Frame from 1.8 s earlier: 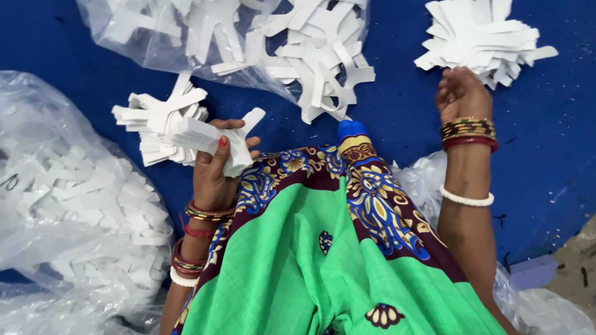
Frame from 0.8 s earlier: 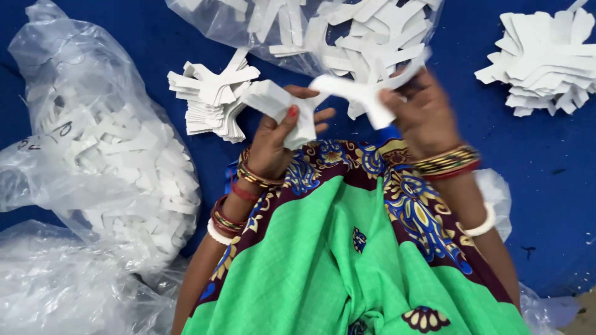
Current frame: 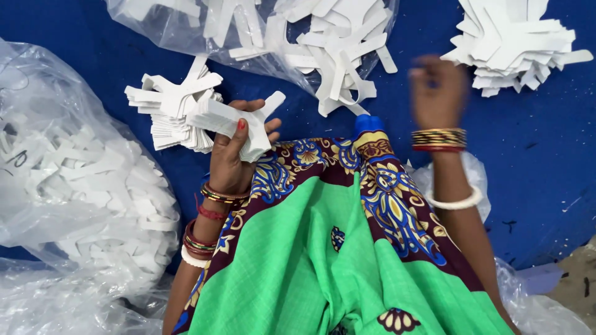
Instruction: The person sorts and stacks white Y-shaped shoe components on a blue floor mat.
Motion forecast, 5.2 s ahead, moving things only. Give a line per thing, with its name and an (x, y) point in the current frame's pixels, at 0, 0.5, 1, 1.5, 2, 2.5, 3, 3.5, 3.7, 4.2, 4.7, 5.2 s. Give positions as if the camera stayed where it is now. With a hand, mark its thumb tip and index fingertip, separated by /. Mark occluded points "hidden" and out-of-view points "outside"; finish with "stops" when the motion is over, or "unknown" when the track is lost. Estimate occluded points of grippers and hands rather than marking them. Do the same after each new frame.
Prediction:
stack of white Y-shaped pieces: (244, 126) (240, 129) (232, 130) (235, 130) (239, 133) (244, 136) (239, 137) (236, 134) (238, 133) (236, 135) (239, 135) (243, 132)
white Y-shaped piece: (343, 48) (348, 52) (430, 31) hidden hidden hidden hidden hidden hidden hidden hidden hidden
white Y-shaped piece: hidden hidden hidden hidden (324, 49) (409, 40) (507, 30) (507, 30) (507, 30) hidden hidden hidden
white Y-shaped piece: hidden hidden hidden hidden hidden hidden hidden (338, 40) (336, 38) (511, 30) (511, 30) hidden
white Y-shaped piece: hidden hidden hidden hidden hidden hidden hidden hidden hidden (341, 25) (362, 24) (496, 35)
left hand: (242, 123)/(245, 104) (238, 125)/(243, 106) (232, 126)/(235, 108) (235, 129)/(242, 111) (240, 131)/(246, 115) (242, 132)/(245, 114) (239, 133)/(241, 116) (236, 132)/(240, 117) (236, 131)/(242, 115) (235, 133)/(240, 117) (237, 134)/(241, 117) (241, 129)/(246, 113)
right hand: (423, 71)/(443, 62) (354, 35)/(364, 36) (438, 16)/(438, 4) (529, 20)/(527, 6) (325, 58)/(326, 41) (541, 15)/(548, 9) (359, 43)/(359, 32) (359, 49)/(368, 54) (340, 53)/(340, 29) (415, 23)/(397, 20) (374, 45)/(388, 36) (514, 62)/(528, 42)

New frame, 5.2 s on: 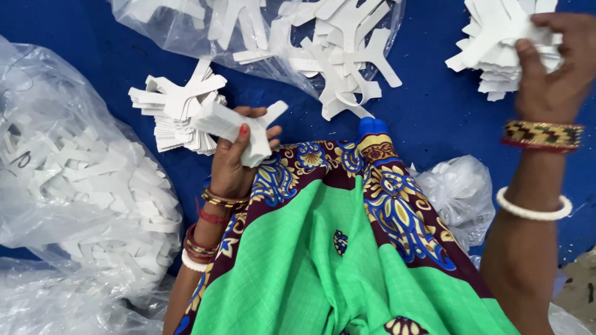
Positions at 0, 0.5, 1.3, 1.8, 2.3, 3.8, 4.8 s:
stack of white Y-shaped pieces: (246, 128) (256, 136) (267, 125) (255, 137) stops
white Y-shaped piece: (503, 30) (516, 22) (516, 22) (516, 22) (516, 22) (516, 22) hidden
white Y-shaped piece: (374, 51) (374, 51) (284, 127) hidden hidden hidden hidden
white Y-shaped piece: hidden hidden hidden (348, 43) (372, 18) hidden hidden
left hand: (244, 125)/(249, 108) (254, 138)/(260, 110) (265, 128)/(272, 102) (254, 139)/(260, 118) (256, 136)/(264, 113) (254, 136)/(261, 114) (255, 136)/(261, 117)
right hand: (520, 58)/(535, 37) (318, 114)/(306, 92) (309, 126)/(303, 120) (343, 48)/(362, 42) (390, 44)/(391, 25) (368, 39)/(381, 27) (432, 48)/(439, 40)

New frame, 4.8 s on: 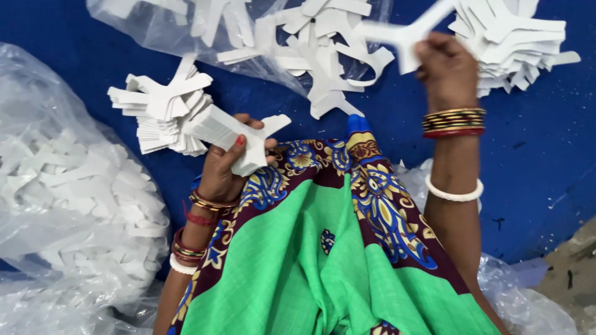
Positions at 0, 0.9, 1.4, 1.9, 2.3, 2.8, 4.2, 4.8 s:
stack of white Y-shaped pieces: (242, 138) (243, 138) (256, 133) (262, 147) (240, 150) (238, 139) (235, 135) (234, 134)
white Y-shaped piece: (406, 39) (497, 23) (497, 23) (497, 23) (497, 23) (497, 23) hidden hidden
white Y-shaped piece: (372, 58) (374, 59) (324, 121) (280, 151) (250, 156) hidden hidden hidden
white Y-shaped piece: hidden hidden hidden (326, 84) (326, 84) (314, 65) (509, 23) (509, 23)
white Y-shaped piece: hidden hidden hidden hidden hidden hidden (326, 64) (413, 70)
left hand: (243, 138)/(249, 118) (242, 139)/(248, 117) (256, 135)/(265, 114) (272, 154)/(284, 132) (234, 146)/(245, 135) (239, 139)/(245, 126) (235, 133)/(239, 119) (235, 134)/(238, 120)
right hand: (420, 47)/(426, 38) (380, 68)/(395, 51) (333, 120)/(327, 121) (285, 150)/(290, 141) (295, 151)/(305, 138) (307, 81)/(319, 59) (332, 96)/(349, 82) (426, 71)/(435, 56)

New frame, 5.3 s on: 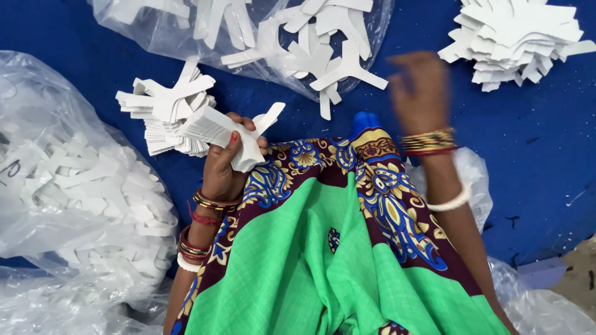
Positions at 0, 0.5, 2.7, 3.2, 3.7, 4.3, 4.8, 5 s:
stack of white Y-shaped pieces: (236, 135) (233, 137) (228, 135) (229, 131) (235, 109) (210, 118) (223, 109) (223, 114)
white Y-shaped piece: hidden (314, 59) (314, 59) (315, 58) (361, 86) (461, 30) hidden hidden
left hand: (237, 134)/(240, 120) (234, 136)/(236, 123) (233, 132)/(237, 118) (232, 131)/(238, 116) (235, 106)/(245, 86) (212, 118)/(221, 97) (220, 107)/(226, 86) (222, 111)/(226, 91)
right hand: (396, 80)/(395, 62) (362, 77)/(367, 71) unknown

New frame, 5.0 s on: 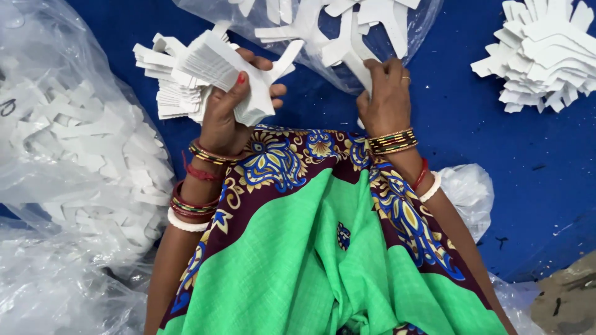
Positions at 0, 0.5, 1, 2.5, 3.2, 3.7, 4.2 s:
stack of white Y-shaped pieces: (242, 77) (277, 95) (279, 109) (248, 87) (262, 97) (267, 96) (259, 107)
white Y-shaped piece: (350, 49) (317, 98) (310, 117) hidden hidden hidden hidden
white Y-shaped piece: hidden (345, 44) (345, 44) (385, 59) hidden hidden hidden
white Y-shaped piece: hidden hidden hidden (363, 59) (368, 56) (373, 84) (276, 110)
left hand: (242, 74)/(249, 54) (284, 97)/(296, 75) (290, 113)/(313, 91) (253, 87)/(263, 75) (268, 98)/(277, 85) (271, 94)/(282, 79) (268, 110)/(281, 87)
right hand: (366, 92)/(368, 62) (336, 97)/(327, 89) (321, 121)/(317, 111) (399, 70)/(396, 64) (364, 80)/(359, 51) (409, 89)/(395, 84) (312, 94)/(310, 85)

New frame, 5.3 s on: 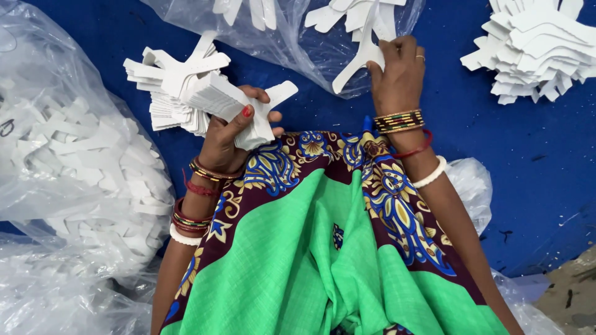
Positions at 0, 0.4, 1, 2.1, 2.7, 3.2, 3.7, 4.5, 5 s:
stack of white Y-shaped pieces: (242, 109) (241, 107) (239, 104) (227, 101) (249, 107) (252, 113) (248, 111) (243, 109) (250, 111)
white Y-shaped piece: hidden hidden hidden (361, 49) (274, 111) hidden hidden hidden hidden
white Y-shaped piece: hidden hidden hidden hidden hidden hidden (363, 21) (268, 112) hidden
left hand: (250, 109)/(259, 96) (245, 109)/(250, 95) (246, 108)/(249, 92) (230, 99)/(236, 84) (259, 110)/(274, 80) (260, 118)/(262, 99) (256, 113)/(258, 94) (251, 114)/(266, 77) (255, 113)/(267, 94)
right hand: (371, 64)/(383, 44) (376, 70)/(387, 64) (364, 65)/(380, 64) (370, 67)/(378, 47) (294, 125)/(289, 100) outside (369, 59)/(375, 32) (308, 104)/(295, 98) (362, 44)/(373, 30)

